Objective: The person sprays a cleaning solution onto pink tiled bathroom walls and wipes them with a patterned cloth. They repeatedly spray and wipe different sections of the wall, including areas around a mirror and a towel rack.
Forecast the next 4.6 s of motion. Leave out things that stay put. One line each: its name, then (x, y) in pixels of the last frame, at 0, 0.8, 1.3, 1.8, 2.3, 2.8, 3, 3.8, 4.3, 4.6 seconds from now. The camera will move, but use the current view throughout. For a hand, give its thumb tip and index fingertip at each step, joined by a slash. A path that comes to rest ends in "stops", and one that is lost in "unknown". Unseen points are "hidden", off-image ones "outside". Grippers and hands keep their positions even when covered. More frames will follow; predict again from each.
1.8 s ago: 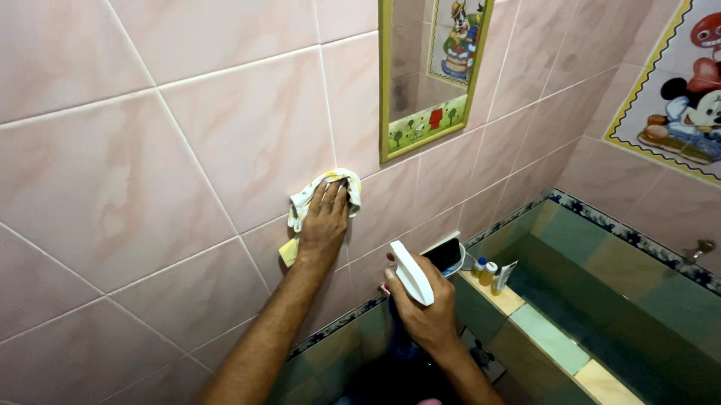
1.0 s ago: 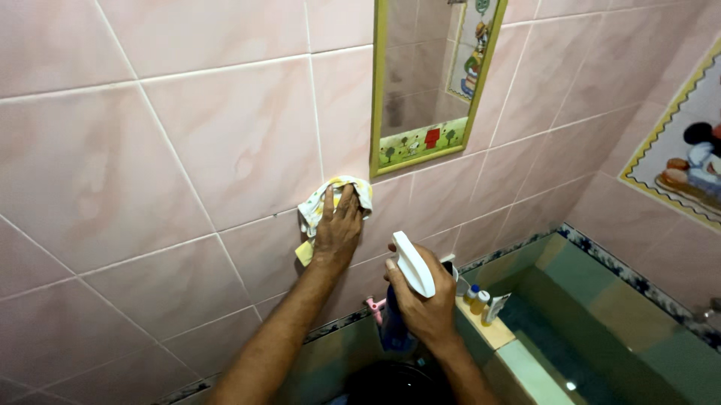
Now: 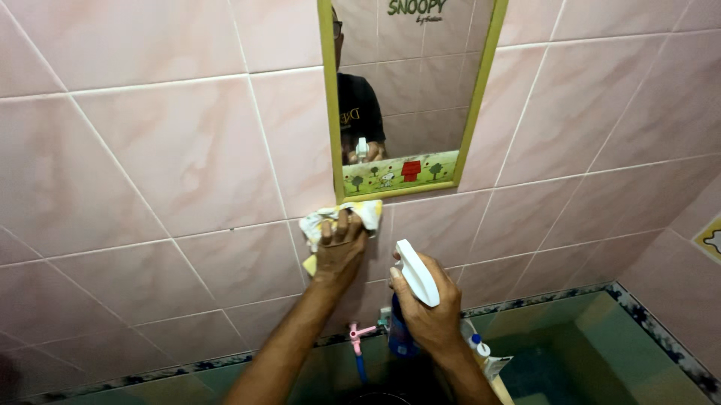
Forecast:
white cloth with yellow pattern: (340, 222) (367, 216) (374, 215) (393, 212) (390, 211) (420, 209) (419, 210) (421, 210) (422, 211) (424, 215)
blue spray bottle with white trigger head: (409, 304) (425, 293) (435, 294) (449, 297) (470, 297) (508, 299) (549, 283) (604, 259) (577, 310) (594, 315)
left hand: (359, 237)/(358, 225) (388, 229)/(387, 212) (396, 227)/(396, 211) (409, 227)/(411, 211) (410, 226)/(410, 210) (440, 223)/(440, 208) (438, 225)/(437, 210) (437, 226)/(437, 210) (436, 229)/(440, 211) (438, 232)/(443, 213)
right hand: (395, 273)/(401, 251) (411, 262)/(419, 244) (421, 264)/(428, 247) (437, 267)/(443, 249) (457, 265)/(462, 249) (498, 261)/(505, 243) (543, 245)/(552, 224) (598, 219)/(610, 201) (566, 270)/(579, 251) (585, 277)/(600, 262)

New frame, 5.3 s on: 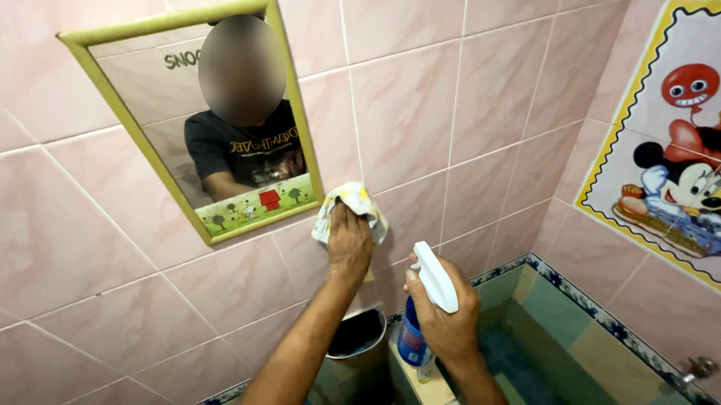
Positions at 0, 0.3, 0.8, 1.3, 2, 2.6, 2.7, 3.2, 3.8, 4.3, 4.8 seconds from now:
white cloth with yellow pattern: (349, 214) (350, 138) (350, 169) (347, 172) (367, 179) (377, 145) (380, 116) (394, 129) (411, 97) (421, 161) (420, 209)
blue spray bottle with white trigger head: (422, 306) (414, 299) (398, 299) (400, 289) (409, 285) (411, 262) (412, 253) (423, 244) (436, 247) (443, 258) (437, 271)
left hand: (363, 227)/(355, 206) (361, 154)/(349, 140) (361, 183)/(346, 158) (359, 186)/(346, 160) (381, 193)/(375, 175) (385, 151)/(381, 133) (389, 123)/(385, 106) (402, 143)/(400, 118) (417, 105)/(421, 78) (425, 175)/(437, 144) (419, 184)/(425, 181)
right hand: (412, 274)/(417, 254) (405, 269)/(411, 248) (387, 272)/(392, 252) (392, 264)/(398, 243) (399, 261)/(406, 240) (400, 234)/(406, 214) (401, 224)/(407, 206) (410, 211)/(417, 197) (427, 215)/(435, 199) (435, 226)/(443, 209) (430, 238)/(437, 219)

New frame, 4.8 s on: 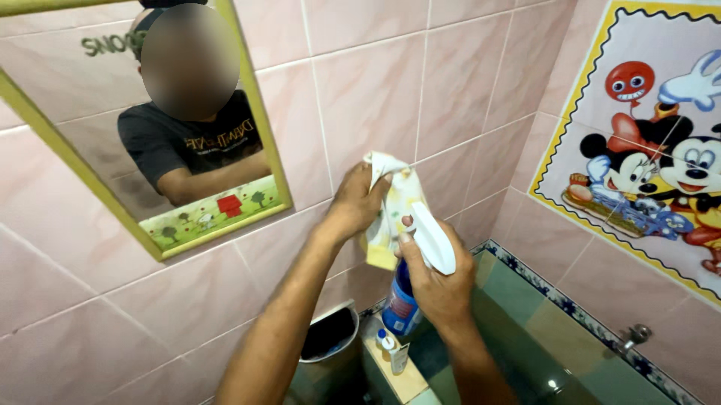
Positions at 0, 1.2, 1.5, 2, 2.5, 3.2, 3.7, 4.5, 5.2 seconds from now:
white cloth with yellow pattern: (391, 206) outside outside outside outside (353, 344) (369, 221) (352, 70) (366, 98)
blue spray bottle with white trigger head: (415, 272) outside outside outside outside (277, 327) (300, 278) (337, 234) (339, 268)
left hand: (388, 179)/(394, 175) outside/(287, 363) outside/(226, 385) outside/(212, 395) outside/(246, 376) (306, 335)/(270, 289) (328, 275)/(287, 249) (366, 236)/(322, 213) (361, 271)/(300, 229)
right hand: (405, 238)/(411, 217) outside/(255, 339) outside/(249, 353) outside/(241, 358) outside/(256, 365) (353, 286)/(333, 281) (375, 201)/(382, 179) (307, 82)/(311, 63) (326, 109)/(328, 91)

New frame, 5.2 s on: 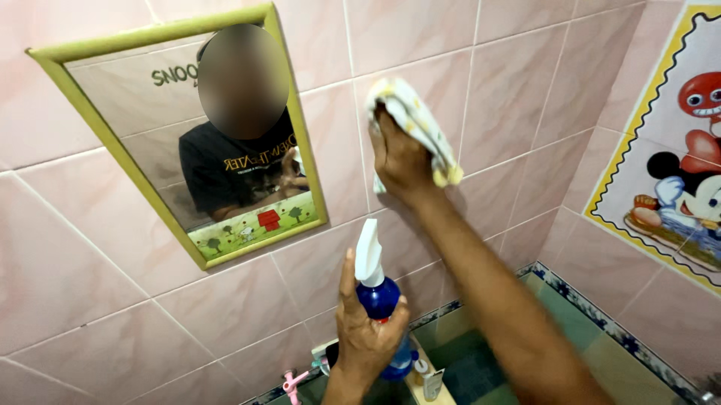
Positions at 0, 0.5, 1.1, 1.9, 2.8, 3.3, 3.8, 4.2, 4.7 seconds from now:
white cloth with yellow pattern: (412, 126) (410, 197) (395, 121) (376, 114) (425, 103) (438, 183) (465, 151) (480, 137) (480, 175)
blue spray bottle with white trigger head: (379, 296) (373, 306) (366, 305) (359, 315) (388, 320) (392, 291) (401, 305) (401, 311) (403, 314)
left hand: (400, 300)/(343, 256) (398, 303)/(344, 273) (387, 296)/(342, 273) (380, 306)/(336, 282) (411, 313)/(370, 287) (412, 284)/(376, 256) (422, 299)/(386, 271) (423, 306)/(386, 278) (426, 310)/(388, 280)
right hand: (372, 136)/(375, 120) (377, 195)/(379, 184) (355, 127)/(355, 109) (340, 120)/(329, 102) (397, 105)/(388, 89) (420, 175)/(413, 162) (442, 149)/(435, 140) (463, 119)/(455, 112) (457, 171)/(452, 161)

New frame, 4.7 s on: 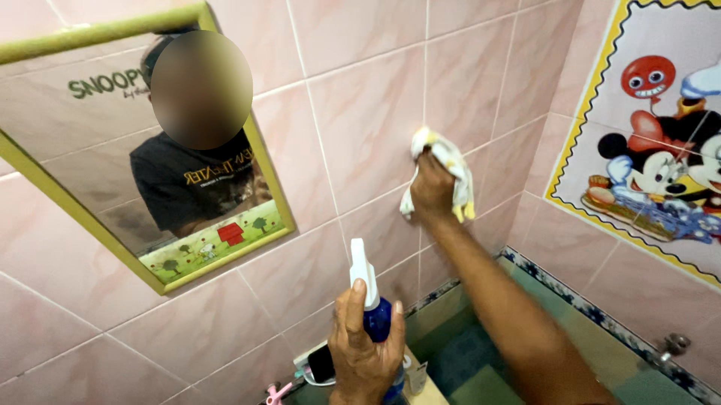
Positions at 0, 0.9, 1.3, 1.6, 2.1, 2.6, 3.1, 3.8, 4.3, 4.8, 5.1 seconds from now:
white cloth with yellow pattern: (440, 169) (389, 202) (334, 121) (329, 198) (330, 153) (328, 250) (352, 177) (333, 201) (334, 226) (362, 182) (407, 101)
blue spray bottle with white trigger head: (374, 316) (348, 337) (315, 353) (282, 361) outside outside outside outside outside outside (274, 372)
left hand: (398, 309)/(355, 284) (374, 326)/(323, 306) (346, 339)/(290, 318) (316, 342)/(254, 325) (300, 390)/(230, 376) (293, 399)/(220, 386) outside outside outside (292, 403)/(203, 387) (315, 351)/(237, 329)
right hand: (418, 167)/(412, 157) (364, 185)/(355, 175) (314, 133)/(294, 116) (310, 207)/(290, 193) (314, 177)/(290, 154) (311, 255)/(294, 242) (333, 189)/(311, 177) (313, 198)/(298, 192) (313, 220)/(300, 212) (342, 180)/(327, 165) (382, 97)/(370, 73)

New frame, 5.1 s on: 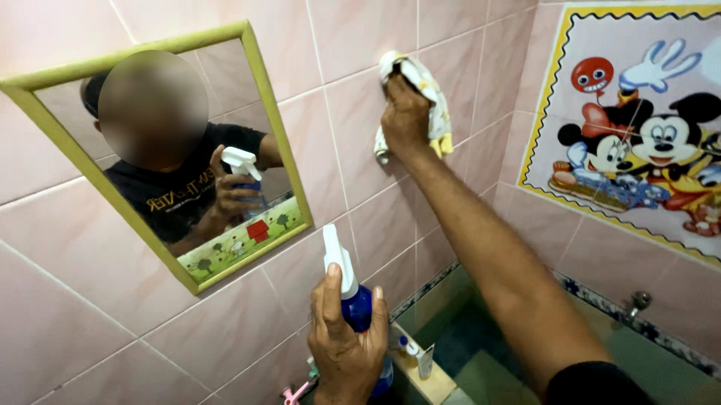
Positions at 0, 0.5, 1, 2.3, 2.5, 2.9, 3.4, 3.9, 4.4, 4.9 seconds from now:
white cloth with yellow pattern: (417, 99) (438, 143) (452, 166) (446, 163) (451, 164) (456, 166) (461, 189) (452, 180) (454, 182) (461, 184)
blue spray bottle with white trigger head: (355, 305) (397, 237) (446, 143) (452, 171) (458, 175) (458, 159) (497, 76) (536, 46) (549, 41) (546, 25)
left hand: (378, 293)/(330, 268) (413, 231)/(377, 199) (453, 124)/(421, 77) (456, 130)/(443, 128) (465, 138)/(453, 127) (466, 124)/(446, 99) (513, 33)/outside (565, 10)/outside (578, 6)/outside outside
right hand: (395, 97)/(385, 78) (421, 138)/(416, 128) (416, 169)/(414, 157) (416, 171)/(417, 168) (421, 173)/(420, 169) (425, 172)/(420, 163) (428, 172)/(418, 158) (409, 178)/(410, 170) (411, 178)/(412, 168) (414, 172)/(415, 159)

